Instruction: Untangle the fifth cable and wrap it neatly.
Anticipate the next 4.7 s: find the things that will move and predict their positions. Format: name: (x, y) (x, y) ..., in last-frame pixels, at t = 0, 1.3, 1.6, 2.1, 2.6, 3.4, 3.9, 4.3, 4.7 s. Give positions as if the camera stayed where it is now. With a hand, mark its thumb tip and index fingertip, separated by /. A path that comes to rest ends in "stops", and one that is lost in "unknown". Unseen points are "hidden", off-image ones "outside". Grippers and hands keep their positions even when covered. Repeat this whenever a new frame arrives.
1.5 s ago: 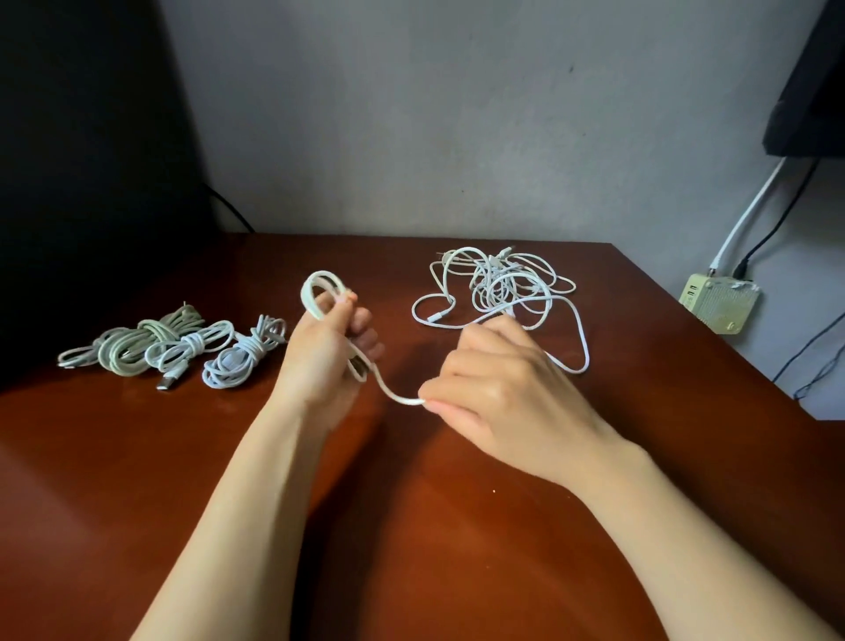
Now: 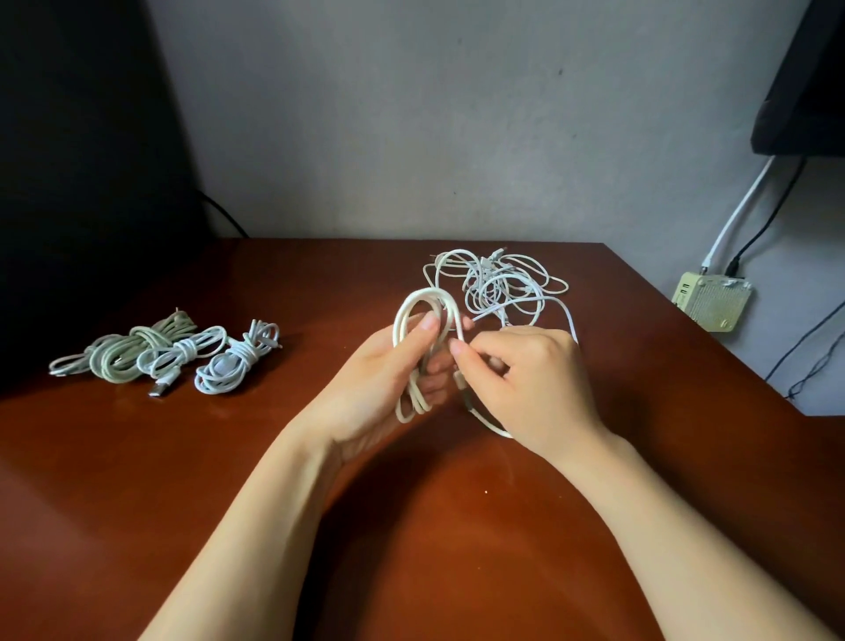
cream-white charging cable: (426, 346) (328, 331) (367, 346) (449, 394) (468, 372) (517, 296) (457, 391) (496, 333) (527, 281)
left hand: (445, 312)/(479, 333) (338, 297)/(344, 304) (395, 307)/(395, 311) (503, 409)/(509, 417) (496, 399)/(493, 421) (460, 350)/(470, 392) (418, 314)/(416, 357) (501, 369)/(520, 376) (498, 371)/(503, 407)
right hand: (459, 332)/(496, 379) (457, 353)/(454, 366) (428, 427)/(425, 435) (428, 342)/(453, 366) (469, 323)/(475, 350) (551, 253)/(533, 289) (458, 338)/(494, 387) (517, 292)/(528, 347) (546, 262)/(533, 286)

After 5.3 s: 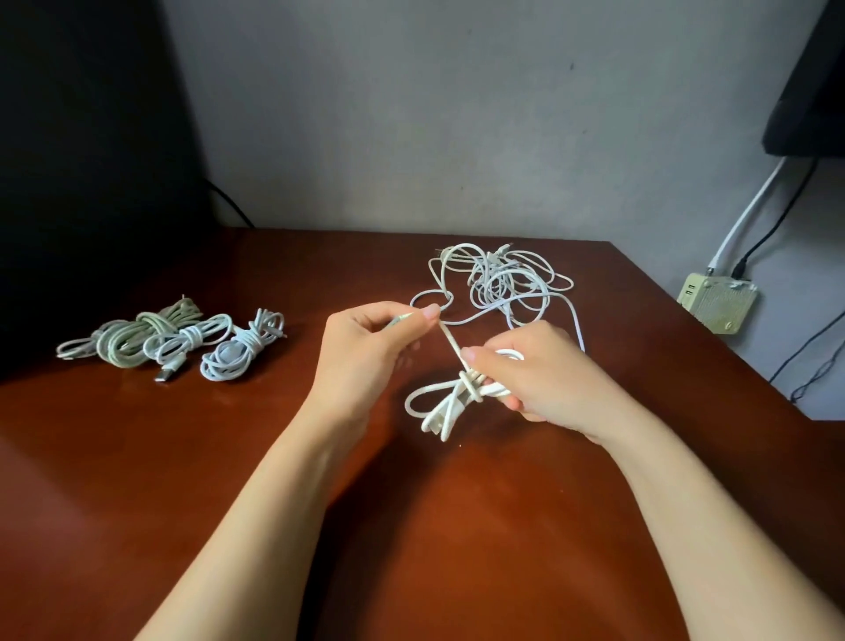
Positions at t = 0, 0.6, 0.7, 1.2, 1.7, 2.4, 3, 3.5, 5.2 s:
cream-white charging cable: (467, 386) (495, 326) (512, 315) (491, 312) (449, 383) (463, 344) (452, 355) (455, 360) (447, 339)
left hand: (439, 309)/(436, 331) (495, 356)/(516, 353) (499, 359)/(520, 344) (473, 351)/(485, 351) (447, 336)/(443, 301) (476, 353)/(481, 308) (454, 351)/(465, 328) (457, 364)/(466, 317) (448, 320)/(473, 323)
right hand: (462, 344)/(491, 393) (512, 292)/(514, 346) (534, 282)/(527, 332) (514, 273)/(508, 315) (440, 354)/(460, 376) (467, 318)/(462, 346) (481, 313)/(469, 339) (481, 336)/(468, 355) (480, 320)/(471, 303)

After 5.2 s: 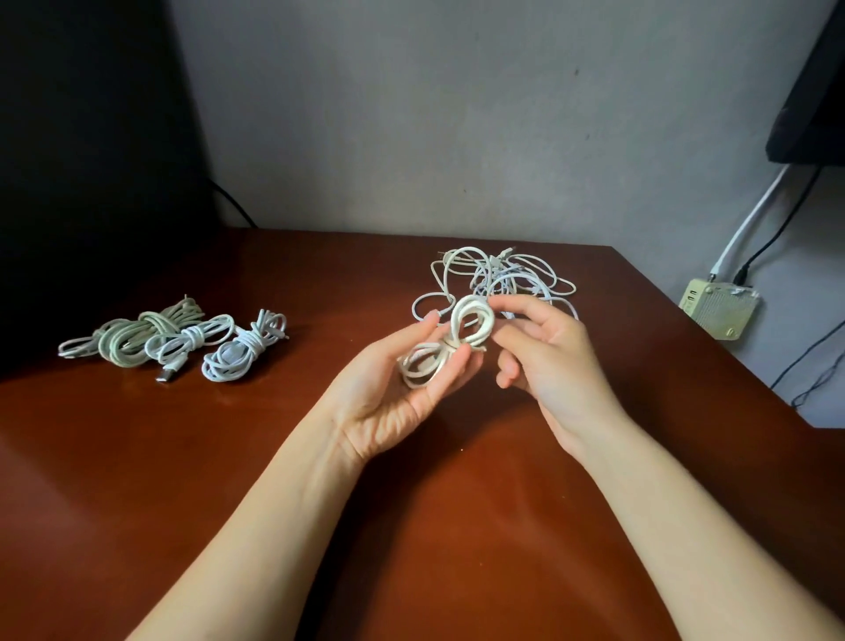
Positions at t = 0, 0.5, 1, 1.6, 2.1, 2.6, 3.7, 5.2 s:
cream-white charging cable: (450, 342) (450, 336) (448, 343) (461, 350) (471, 352) (469, 343) (467, 340) (458, 368)
left hand: (451, 324)/(476, 327) (447, 321)/(467, 316) (450, 316)/(473, 320) (471, 330)/(487, 336) (479, 334)/(502, 336) (475, 333)/(474, 333) (473, 327)/(488, 331) (473, 326)/(486, 361)
right hand: (484, 324)/(474, 306) (469, 332)/(460, 312) (469, 335)/(455, 309) (479, 324)/(470, 326) (496, 320)/(484, 307) (490, 311)/(468, 313) (491, 309)/(485, 305) (466, 337)/(460, 318)

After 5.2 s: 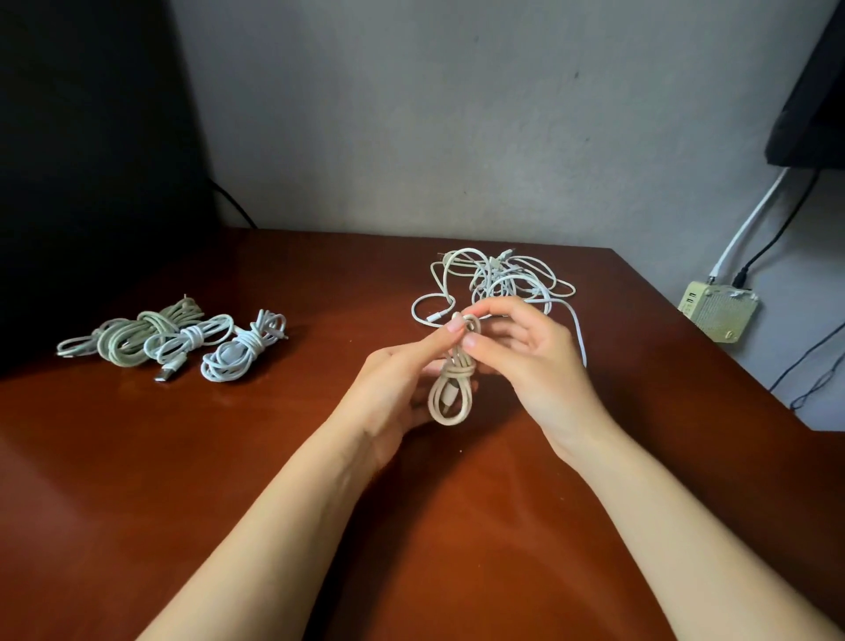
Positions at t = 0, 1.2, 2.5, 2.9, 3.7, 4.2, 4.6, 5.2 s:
cream-white charging cable: (457, 369) (455, 364) (451, 344) (451, 340) (459, 349) (423, 362) (318, 339) (290, 340)
left hand: (473, 327)/(485, 362) (461, 327)/(466, 358) (431, 316)/(444, 317) (433, 310)/(462, 327) (437, 320)/(475, 338) (413, 365)/(441, 357) (265, 336)/(283, 321) (258, 365)/(264, 325)
right hand: (465, 338)/(459, 319) (461, 331)/(455, 323) (441, 351)/(453, 322) (447, 351)/(454, 313) (452, 344)/(460, 333) (411, 353)/(408, 347) (300, 329)/(310, 336) (278, 319)/(306, 337)

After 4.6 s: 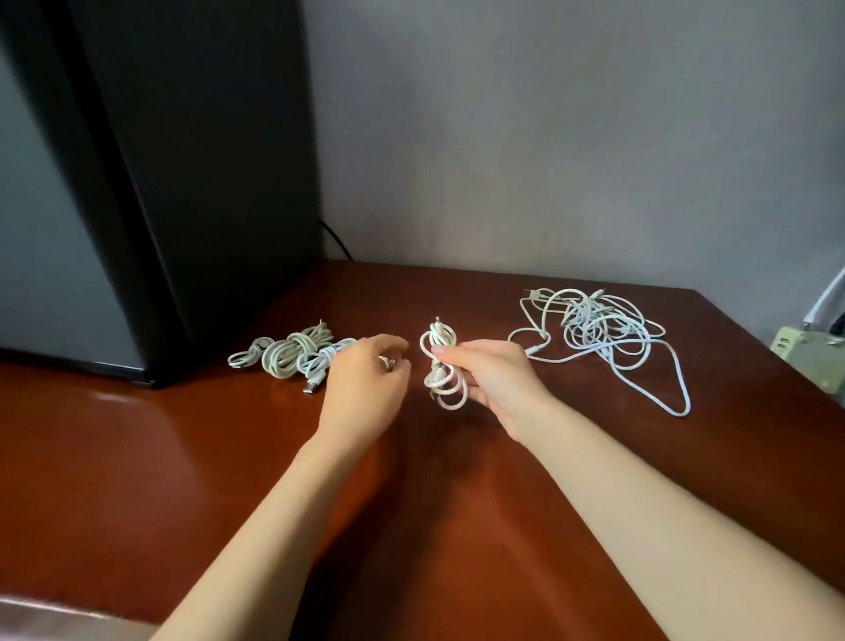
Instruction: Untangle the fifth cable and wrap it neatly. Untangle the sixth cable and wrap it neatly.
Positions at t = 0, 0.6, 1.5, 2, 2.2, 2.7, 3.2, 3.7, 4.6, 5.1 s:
cream-white charging cable: (444, 365) (412, 364) (421, 368) stops
bluish-white charging cable: (607, 342) (607, 342) (607, 342) (607, 342) (609, 360) (576, 350) (531, 335) (571, 360) (551, 397) (552, 391)
left hand: (402, 360)/(413, 348) (384, 385)/(389, 350) (516, 373)/(531, 337) (586, 403)/(597, 360) (584, 402)/(587, 350) (573, 360)/(557, 308) (510, 319)/(536, 322) (568, 344)/(576, 356) (549, 386)/(522, 376) (544, 364)/(554, 318)
right hand: (430, 356)/(435, 362) (402, 345)/(426, 362) (556, 347)/(549, 359) (663, 368)/(671, 348) (661, 359)/(653, 363) (620, 356)/(615, 358) (586, 394)/(591, 329) (587, 394)/(576, 381) (590, 390)/(575, 398) (591, 387)/(572, 389)

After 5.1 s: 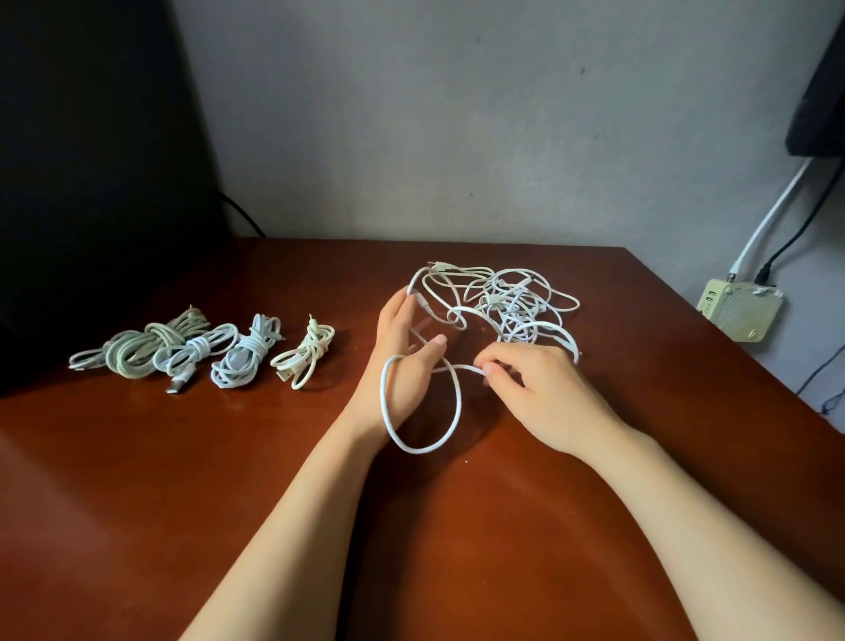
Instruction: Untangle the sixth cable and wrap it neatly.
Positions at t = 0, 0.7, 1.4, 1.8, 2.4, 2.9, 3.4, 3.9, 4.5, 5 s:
bluish-white charging cable: (453, 366) (472, 367) (467, 364) (472, 375) (481, 376) (488, 379) (458, 354) (441, 369) (484, 370) (449, 343)
left hand: (438, 338)/(439, 285) (482, 348)/(489, 304) (463, 337)/(477, 310) (480, 345)/(499, 335) (483, 354)/(502, 330) (493, 350)/(526, 345) (433, 298)/(454, 300) (446, 307)/(439, 306) (464, 369)/(458, 333) (484, 330)/(441, 360)
right hand: (486, 359)/(469, 362) (509, 336)/(501, 337) (514, 327)/(504, 341) (524, 307)/(519, 329) (524, 304)/(522, 338) (498, 325)/(506, 344) (483, 344)/(487, 359) (532, 314)/(541, 342) (521, 314)/(534, 345) (517, 323)/(533, 338)

